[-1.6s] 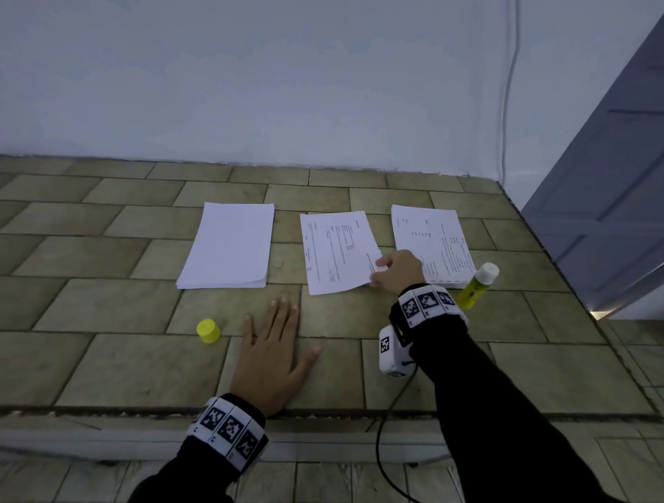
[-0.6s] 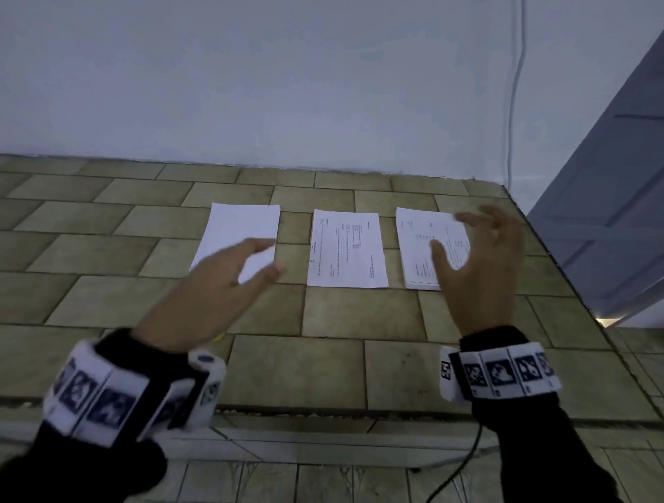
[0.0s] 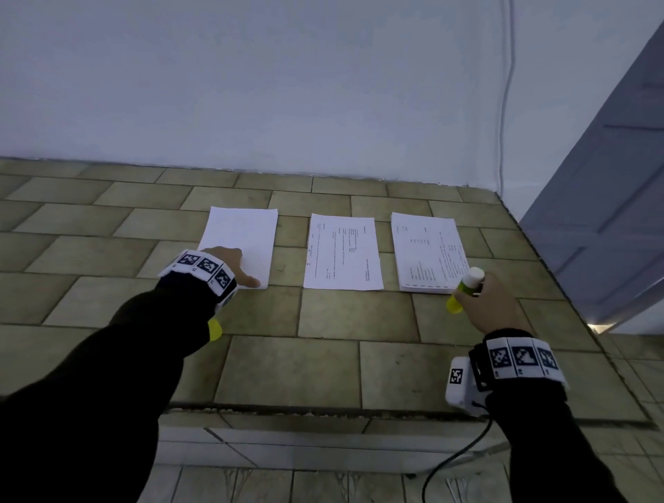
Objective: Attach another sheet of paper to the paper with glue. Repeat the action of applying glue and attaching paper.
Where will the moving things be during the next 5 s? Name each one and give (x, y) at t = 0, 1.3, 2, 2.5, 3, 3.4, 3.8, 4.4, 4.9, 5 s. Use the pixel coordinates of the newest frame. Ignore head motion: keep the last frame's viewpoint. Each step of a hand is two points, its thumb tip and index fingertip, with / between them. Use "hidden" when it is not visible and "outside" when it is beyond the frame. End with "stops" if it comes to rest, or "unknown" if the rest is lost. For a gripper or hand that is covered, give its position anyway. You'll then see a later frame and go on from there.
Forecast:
yellow glue stick: (465, 290) (446, 299) (339, 288) (312, 294) (412, 299) (345, 317) (312, 325) (426, 334) (309, 360) (314, 360)
blank sheet with punched edge: (237, 245) (360, 360) stops
left hand: (261, 278)/(234, 255) (291, 386)/(335, 354) (321, 359)/(304, 315) (321, 359)/(301, 315) (320, 359)/(299, 320) (327, 372)/(299, 314) (326, 374)/(300, 313) (324, 370)/(300, 313) (299, 348)/(298, 322) (300, 346)/(298, 323)
right hand: (456, 291)/(472, 283) (441, 301)/(446, 284) (332, 302)/(340, 282) (307, 307)/(314, 295) (402, 307)/(411, 306) (334, 332)/(344, 329) (306, 338)/(312, 329) (414, 340)/(424, 343) (301, 374)/(309, 360) (303, 374)/(312, 361)

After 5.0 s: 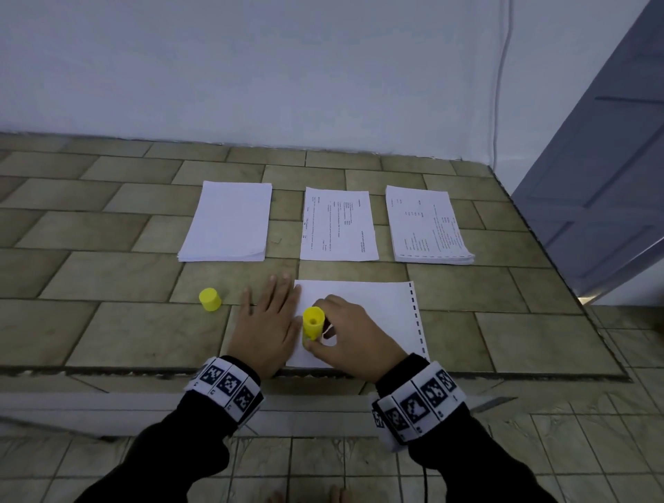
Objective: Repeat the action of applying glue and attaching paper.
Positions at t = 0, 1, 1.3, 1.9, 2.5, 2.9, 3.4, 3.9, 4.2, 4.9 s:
yellow glue stick: (313, 325) (327, 324) (310, 315) (325, 269) (351, 310) (357, 266) (412, 325) (412, 268) (420, 269) (472, 260)
left hand: (299, 314)/(295, 293) (300, 310)/(292, 292) (297, 313)/(293, 295) (296, 317)/(292, 293) (322, 331)/(296, 285) stops
right hand: (303, 338)/(312, 326) (316, 336)/(320, 320) (302, 329)/(303, 315) (326, 289)/(331, 283) (343, 331)/(341, 317) (356, 281)/(365, 277) (407, 348)/(399, 327) (405, 276)/(408, 275) (413, 278)/(414, 256) (461, 268)/(481, 260)

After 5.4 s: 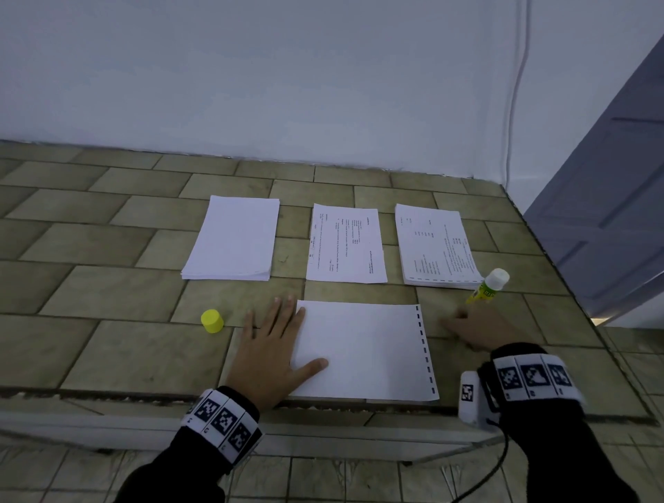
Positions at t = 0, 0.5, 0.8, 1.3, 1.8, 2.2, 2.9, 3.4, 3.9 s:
printed sheet with punched edge: (435, 244) (434, 241) (429, 242) (352, 294) (361, 326) (359, 338) stops
left hand: (325, 356)/(301, 314) (319, 348)/(304, 305) (315, 345)/(296, 297) (274, 271)/(291, 273) (297, 321)/(311, 310) (305, 340)/(309, 322) (306, 348)/(310, 325) stops
right hand: (439, 318)/(453, 329) (406, 273)/(424, 267) (412, 263)/(426, 253) (392, 316)/(389, 294) (428, 327)/(419, 322) (417, 352)/(412, 333) (418, 366)/(414, 341) stops

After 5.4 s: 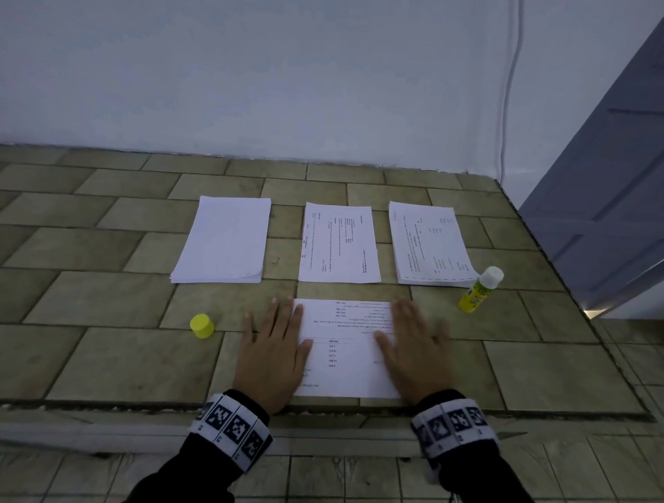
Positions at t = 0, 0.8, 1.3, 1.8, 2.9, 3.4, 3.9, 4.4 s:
yellow glue stick: (480, 290) (480, 290) (480, 290) (480, 290) (480, 290) (480, 290) (480, 290) (455, 296)
printed sheet with punched edge: (351, 348) (351, 348) (351, 348) (360, 342) (338, 242) stops
left hand: (307, 334)/(297, 318) (307, 335)/(296, 318) (313, 337)/(296, 317) (325, 349)/(299, 302) (323, 348)/(302, 303) (308, 332)/(308, 303) (250, 256)/(217, 248) (245, 270)/(220, 254)
right hand: (378, 331)/(392, 298) (390, 342)/(395, 305) (392, 327)/(389, 297) (406, 287)/(401, 291) (372, 265)/(372, 257) (413, 256)/(415, 244) (459, 293)/(493, 277) (448, 293)/(463, 281)

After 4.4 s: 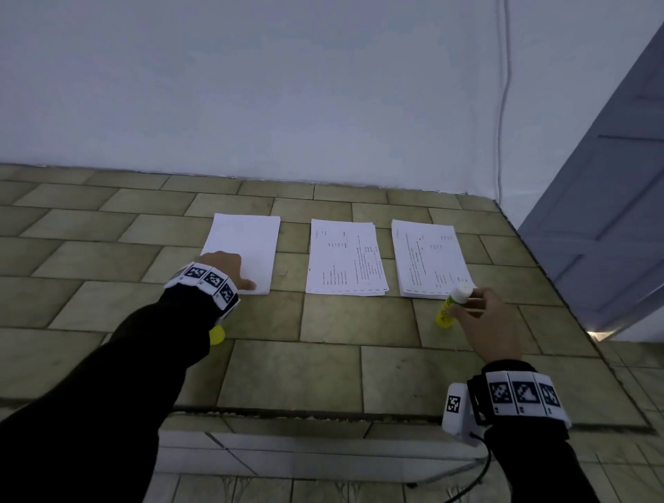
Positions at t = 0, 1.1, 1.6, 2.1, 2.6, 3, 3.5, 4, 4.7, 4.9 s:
yellow glue stick: (453, 305) (451, 305) (443, 306) (383, 309) (327, 302) (318, 299) (416, 308) (320, 328) (423, 334) (412, 337)
blank sheet with punched edge: (238, 250) (337, 279) (358, 361) stops
left hand: (255, 282)/(232, 267) (304, 301)/(304, 281) (304, 385)/(334, 351) (323, 366)/(307, 322) (322, 368)/(301, 316) (324, 368)/(301, 317) (323, 372)/(299, 317) (325, 375)/(299, 315) stops
right hand: (448, 304)/(462, 294) (446, 305)/(462, 293) (440, 304)/(451, 291) (375, 317)/(388, 298) (321, 319)/(332, 307) (318, 309)/(325, 295) (411, 320)/(418, 308) (312, 341)/(321, 333) (415, 344)/(419, 335) (402, 346)/(408, 338)

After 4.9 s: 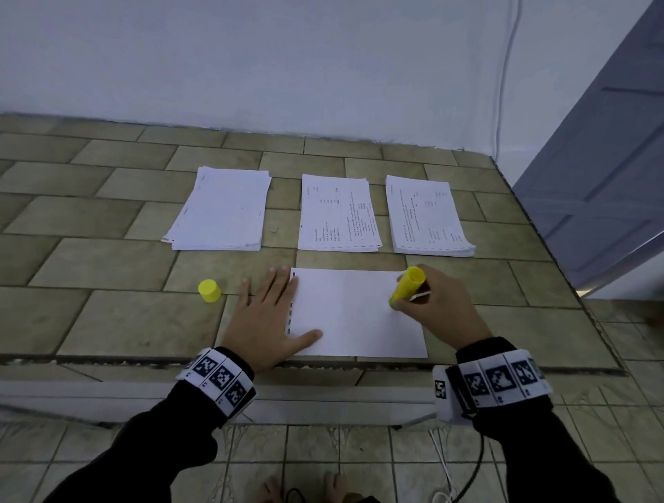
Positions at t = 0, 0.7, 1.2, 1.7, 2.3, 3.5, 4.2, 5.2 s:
yellow glue stick: (407, 287) (341, 316) (430, 318) (310, 312) (312, 253) (358, 259) (412, 315) (433, 278)
left hand: (321, 329)/(295, 273) (325, 346)/(293, 274) (325, 345)/(294, 274) (324, 344)/(295, 274) (324, 343)/(294, 275) (324, 337)/(294, 272) stops
right hand: (395, 299)/(401, 291) (332, 329)/(334, 319) (419, 333)/(418, 321) (308, 329)/(309, 315) (311, 270)/(317, 260) (354, 275)/(360, 267) (403, 331)/(398, 312) (432, 283)/(434, 271)

